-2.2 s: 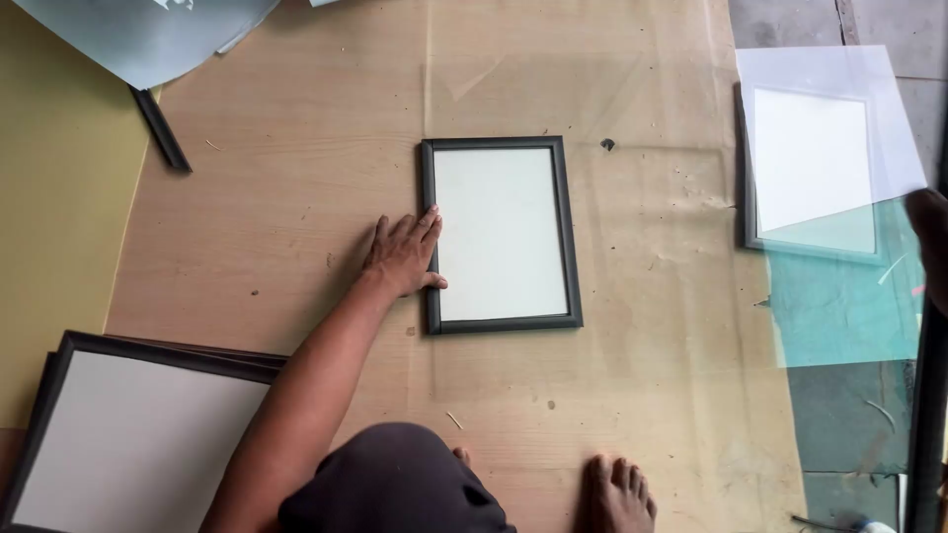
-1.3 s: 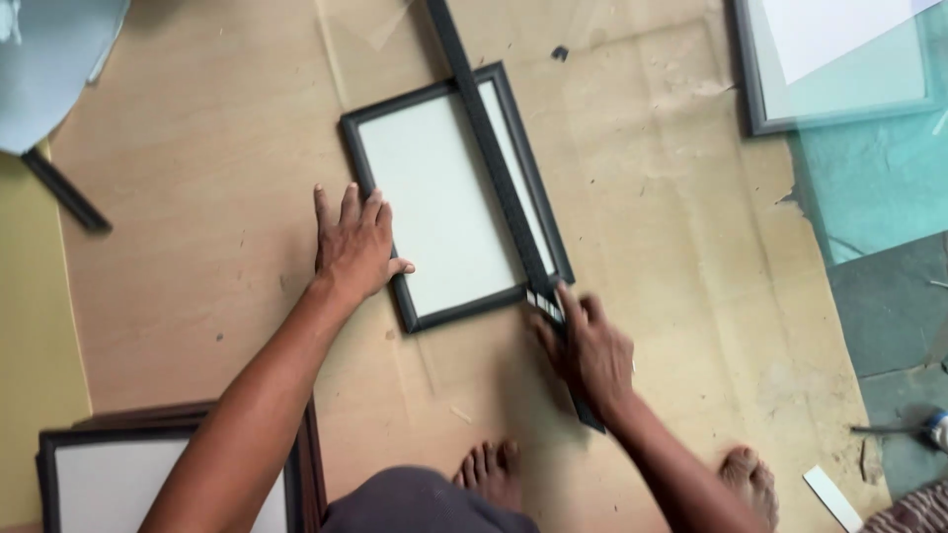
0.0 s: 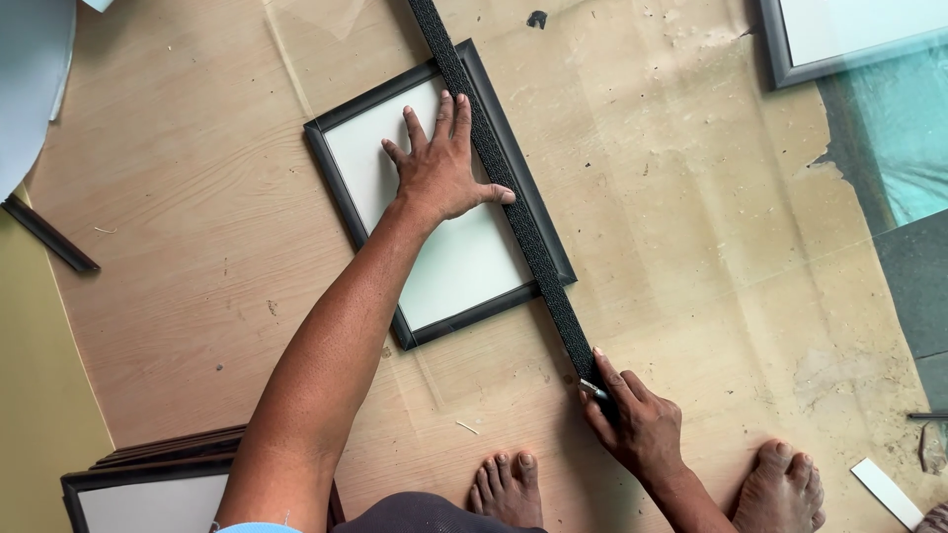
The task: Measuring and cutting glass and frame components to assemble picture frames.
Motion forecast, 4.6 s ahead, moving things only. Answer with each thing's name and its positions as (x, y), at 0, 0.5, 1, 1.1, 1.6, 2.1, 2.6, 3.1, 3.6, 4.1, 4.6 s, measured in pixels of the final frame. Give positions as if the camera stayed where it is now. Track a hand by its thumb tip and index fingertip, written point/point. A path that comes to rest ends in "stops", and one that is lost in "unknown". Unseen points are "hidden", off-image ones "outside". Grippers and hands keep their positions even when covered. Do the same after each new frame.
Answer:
glass cutter: (594, 389) (594, 393) (595, 396) (596, 396) (596, 394) (594, 396) (593, 395) (593, 394) (597, 398) (635, 299) (611, 229)
right hand: (587, 397)/(601, 347) (586, 400)/(599, 352) (586, 403)/(599, 355) (586, 402)/(600, 354) (587, 402)/(600, 353) (582, 404)/(597, 356) (581, 404)/(597, 356) (582, 404)/(598, 356) (588, 406)/(603, 359) (623, 309)/(653, 263) (574, 226)/(563, 209)

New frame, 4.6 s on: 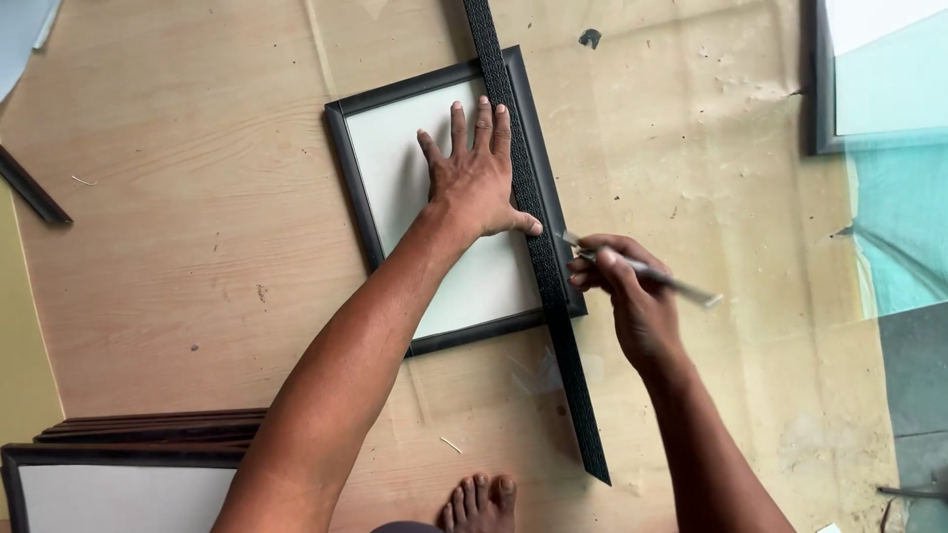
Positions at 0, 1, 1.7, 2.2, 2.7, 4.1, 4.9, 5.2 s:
long black moulding strip: (527, 200) (530, 197) (523, 188) (516, 179) (481, 117) (439, 55) (535, 195) (540, 213)
glass cutter: (640, 268) (585, 336) (588, 335) (593, 298) (528, 142) outside (639, 440) (643, 470)
left hand: (537, 241)/(498, 110) (543, 239)/(499, 107) (541, 238)/(499, 108) (543, 232)/(499, 100) (541, 226)/(501, 90) (543, 211)/(499, 80) (547, 226)/(502, 92) (541, 225)/(498, 91)
right hand: (603, 259)/(592, 238) (557, 341)/(571, 338) (560, 337)/(571, 326) (595, 296)/(587, 279) (548, 163)/(548, 141) outside (628, 429)/(628, 392) (632, 449)/(630, 406)

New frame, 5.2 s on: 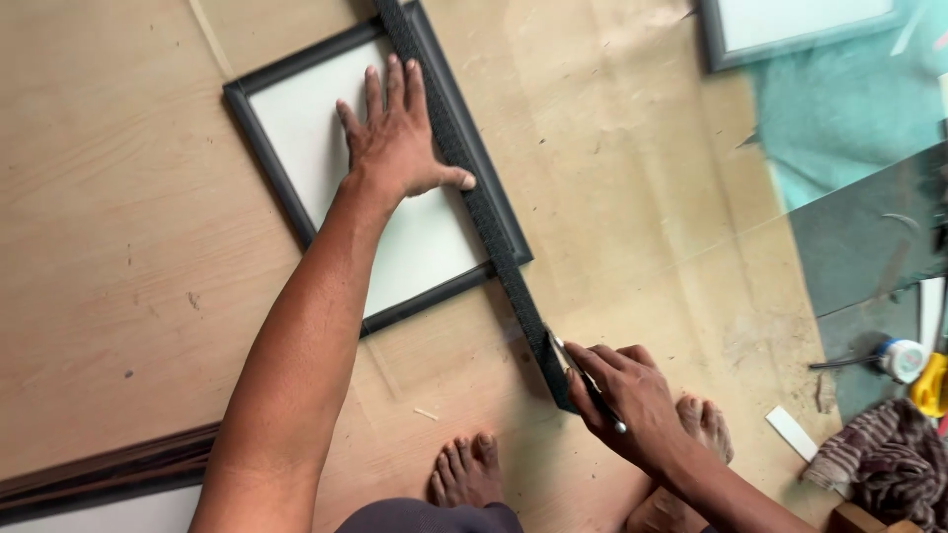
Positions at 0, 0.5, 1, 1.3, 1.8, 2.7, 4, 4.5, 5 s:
long black moulding strip: (462, 163) (449, 119) outside (924, 339) (872, 416) stops
glass cutter: (585, 381) (561, 335) (841, 295) (858, 350) (794, 311) (805, 313) stops
large clear glass sheet: (659, 104) (659, 104) (659, 104) (688, 37) (681, 38) (707, 14) outside outside outside
left hand: (467, 189)/(408, 63) (435, 227)/(383, 164) (416, 339)/(362, 302) (400, 360)/(365, 343) (394, 345)/(396, 336) (435, 300)/(453, 265) (25, 434)/(3, 375) outside (381, 430)/(345, 425)
right hand: (576, 376)/(569, 340) (539, 349)/(553, 335) (836, 279)/(867, 280) (848, 349)/(883, 350) (782, 328)/(808, 295) (560, 264)/(555, 235) (578, 271)/(569, 244) (545, 185)/(532, 174) (561, 262)/(554, 238)

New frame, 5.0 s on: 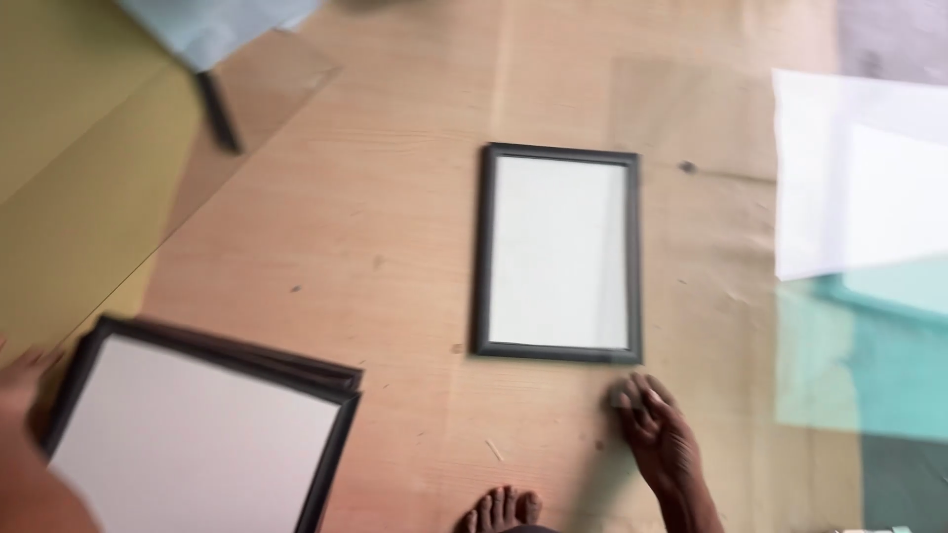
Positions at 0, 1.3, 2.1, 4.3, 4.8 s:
large clear glass sheet: (785, 252) (805, 257) (829, 253) (688, 256) (699, 256)
narrow clear glass piece: (156, 185) hidden hidden (122, 232) (122, 232)
left hand: (427, 486)/(398, 464) (560, 297)/(553, 299) (560, 293)/(556, 278) (507, 299)/(476, 232) (505, 299)/(484, 236)
right hand: (661, 398)/(652, 378) (694, 402)/(672, 411) outside outside unknown

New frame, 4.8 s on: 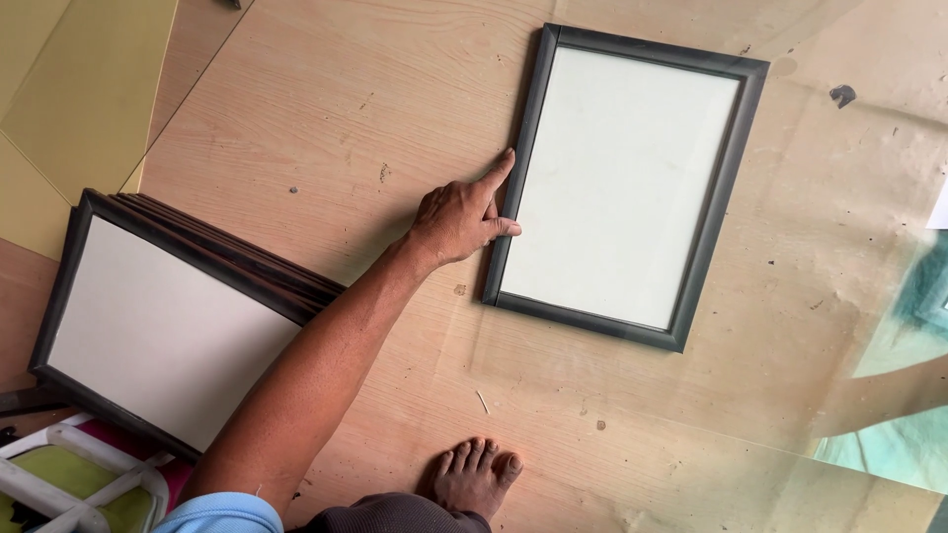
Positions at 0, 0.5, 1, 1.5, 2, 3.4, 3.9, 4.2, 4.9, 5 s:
long black moulding strip: outside outside outside outside outside outside outside (866, 325) (664, 225) (661, 228)
large clear glass sheet: (763, 230) (759, 243) (717, 268) (721, 279) (714, 268) (871, 303) stops
left hand: (517, 234)/(505, 152) (519, 241)/(529, 158) (522, 247)/(531, 158) (522, 254)/(529, 165) (517, 252)/(525, 166) (495, 228)/(501, 137) (514, 241)/(522, 153) (509, 243)/(517, 154) (636, 250)/(646, 146) (662, 264)/(679, 149)

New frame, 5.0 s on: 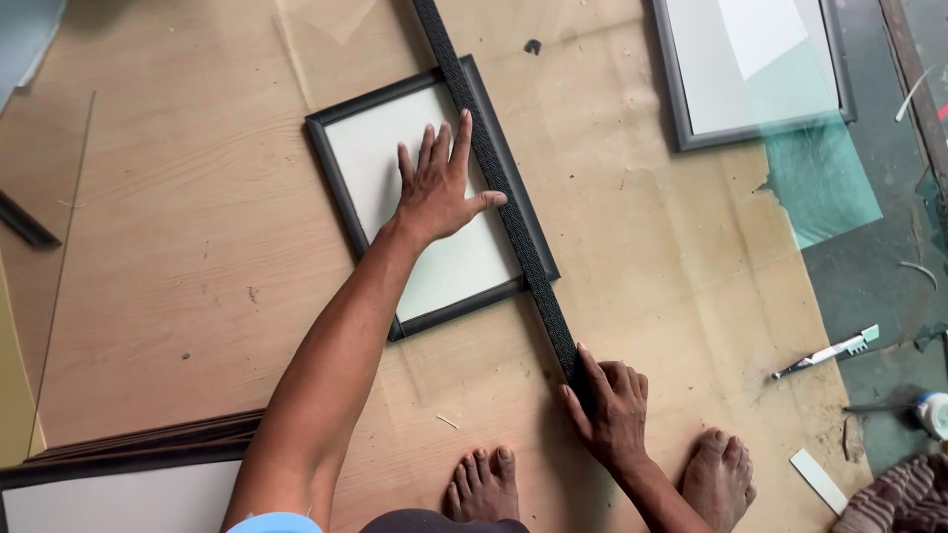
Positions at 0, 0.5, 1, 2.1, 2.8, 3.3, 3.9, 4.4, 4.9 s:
long black moulding strip: (495, 178) (493, 190) (497, 194) (497, 197) stops
left hand: (506, 202)/(464, 116) (506, 215)/(463, 127) (507, 223)/(464, 129) (509, 225)/(464, 131) unknown

